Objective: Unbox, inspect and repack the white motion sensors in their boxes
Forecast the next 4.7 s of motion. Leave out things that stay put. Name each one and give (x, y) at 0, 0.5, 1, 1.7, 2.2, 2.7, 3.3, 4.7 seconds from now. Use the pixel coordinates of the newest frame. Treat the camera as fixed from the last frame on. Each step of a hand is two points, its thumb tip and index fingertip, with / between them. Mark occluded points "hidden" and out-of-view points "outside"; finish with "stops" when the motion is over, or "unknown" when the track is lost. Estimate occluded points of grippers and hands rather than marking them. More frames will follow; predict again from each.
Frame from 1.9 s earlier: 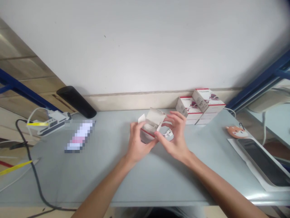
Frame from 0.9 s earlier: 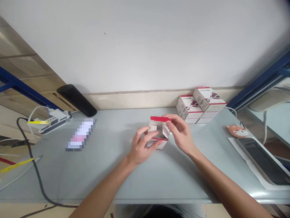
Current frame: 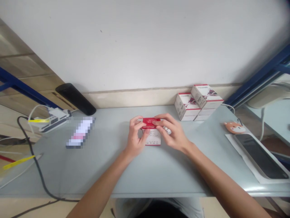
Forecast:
small white mounting bracket: (168, 130) (169, 129) (169, 128) (150, 131) (148, 129) (150, 133) (150, 137) hidden
left hand: (149, 130)/(146, 124) (157, 141)/(148, 124) (152, 134)/(150, 124) (155, 137)/(148, 137) (154, 136)/(148, 136) (155, 136)/(148, 133) (155, 137)/(148, 130) (150, 131)/(152, 122)
right hand: (159, 128)/(153, 127) (167, 116)/(162, 119) (168, 129)/(165, 124) (149, 139)/(149, 131) (150, 131)/(150, 127) (155, 130)/(151, 128) (151, 131)/(155, 133) (154, 120)/(148, 120)

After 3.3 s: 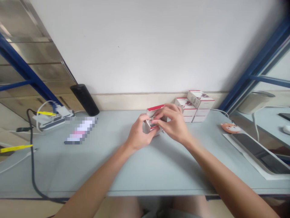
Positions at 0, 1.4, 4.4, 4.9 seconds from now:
small white mounting bracket: (152, 123) hidden (153, 114) (154, 115)
left hand: (156, 129)/(151, 120) (152, 124)/(154, 115) unknown
right hand: (153, 119)/(156, 122) (155, 111)/(151, 111) (161, 120)/(155, 116) (165, 119)/(158, 117)

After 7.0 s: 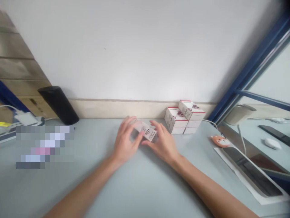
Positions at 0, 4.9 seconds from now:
white and red cardboard box: (146, 130) (124, 123)
left hand: (142, 132)/(142, 124) (124, 131)/(128, 124)

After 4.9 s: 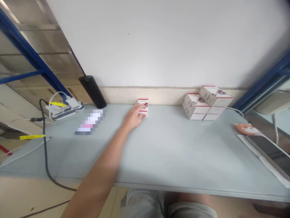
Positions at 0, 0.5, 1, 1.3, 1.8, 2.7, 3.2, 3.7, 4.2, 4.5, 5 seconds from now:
white and red cardboard box: (194, 104) (190, 102) (189, 104) (161, 112) (170, 117) (172, 119) (168, 118) (173, 118) (169, 113) (166, 115) (170, 114)
white motion sensor with antenna: hidden hidden hidden hidden hidden hidden hidden hidden (203, 100) (201, 104) (197, 105)
clear plastic bag: hidden hidden hidden hidden hidden hidden hidden hidden (207, 99) (205, 102) (201, 103)
left hand: (143, 114)/(146, 108) (144, 115)/(148, 110) (163, 120)/(165, 123) (159, 110)/(161, 107) (168, 126)/(165, 106) (166, 125)/(175, 119) (165, 124)/(167, 116) (165, 122)/(168, 119) (163, 119)/(157, 98) (163, 118)/(151, 96) (167, 122)/(155, 102)

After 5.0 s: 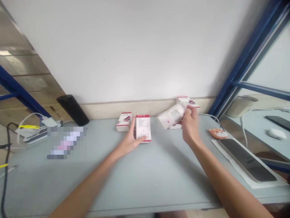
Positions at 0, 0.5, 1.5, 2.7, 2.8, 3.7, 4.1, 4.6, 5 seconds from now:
white motion sensor with antenna: (171, 116) (169, 119) (152, 126) (139, 128) (141, 128) (154, 146) stops
clear plastic bag: (174, 114) (171, 117) (156, 123) (158, 116) (156, 119) stops
left hand: (146, 135)/(135, 116) (143, 132)/(141, 121) (145, 130)/(148, 125) (133, 125)/(143, 125) (135, 126)/(145, 126) (148, 138)/(157, 149) (148, 139)/(156, 150) (147, 142)/(158, 142) (147, 142)/(158, 144)
right hand: (185, 109)/(184, 107) (180, 111)/(181, 109) (164, 116)/(162, 115) (158, 110)/(160, 106) (157, 112)/(158, 107) (192, 99)/(186, 101) (205, 94)/(200, 96) (201, 95)/(202, 97) (197, 99)/(206, 93)

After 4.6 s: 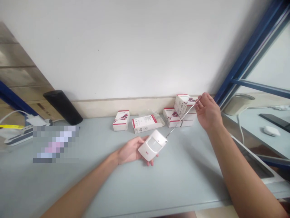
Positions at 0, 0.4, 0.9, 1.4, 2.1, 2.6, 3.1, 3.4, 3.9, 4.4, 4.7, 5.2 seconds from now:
white motion sensor with antenna: (153, 145) (153, 146) (152, 146) (153, 147) (149, 141) (147, 138) (129, 122) (130, 123) (138, 129) (144, 132) (144, 133) (141, 128)
clear plastic bag: (156, 117) (156, 117) (156, 117) (156, 117) (156, 117) (156, 117) (156, 117) (148, 116) (156, 117) (151, 117) (151, 118) (144, 112)
left hand: (146, 142)/(158, 142) (146, 142)/(158, 144) (145, 141)/(157, 145) (146, 142)/(158, 143) (143, 137)/(153, 140) (141, 133)/(151, 136) (124, 122)/(131, 119) (125, 123)/(132, 121) (132, 127)/(140, 126) (137, 129)/(141, 119) (139, 129)/(146, 125) (136, 126)/(137, 124)
right hand: (203, 92)/(204, 94) (199, 96)/(208, 90) (204, 94)/(208, 90) (213, 98)/(208, 94) (173, 110)/(163, 113) (158, 121)/(147, 123) (156, 119)/(156, 116) (149, 113)/(149, 112) (162, 110)/(161, 111) (160, 113)/(157, 112) (160, 116)/(155, 114) (147, 118)/(142, 124)

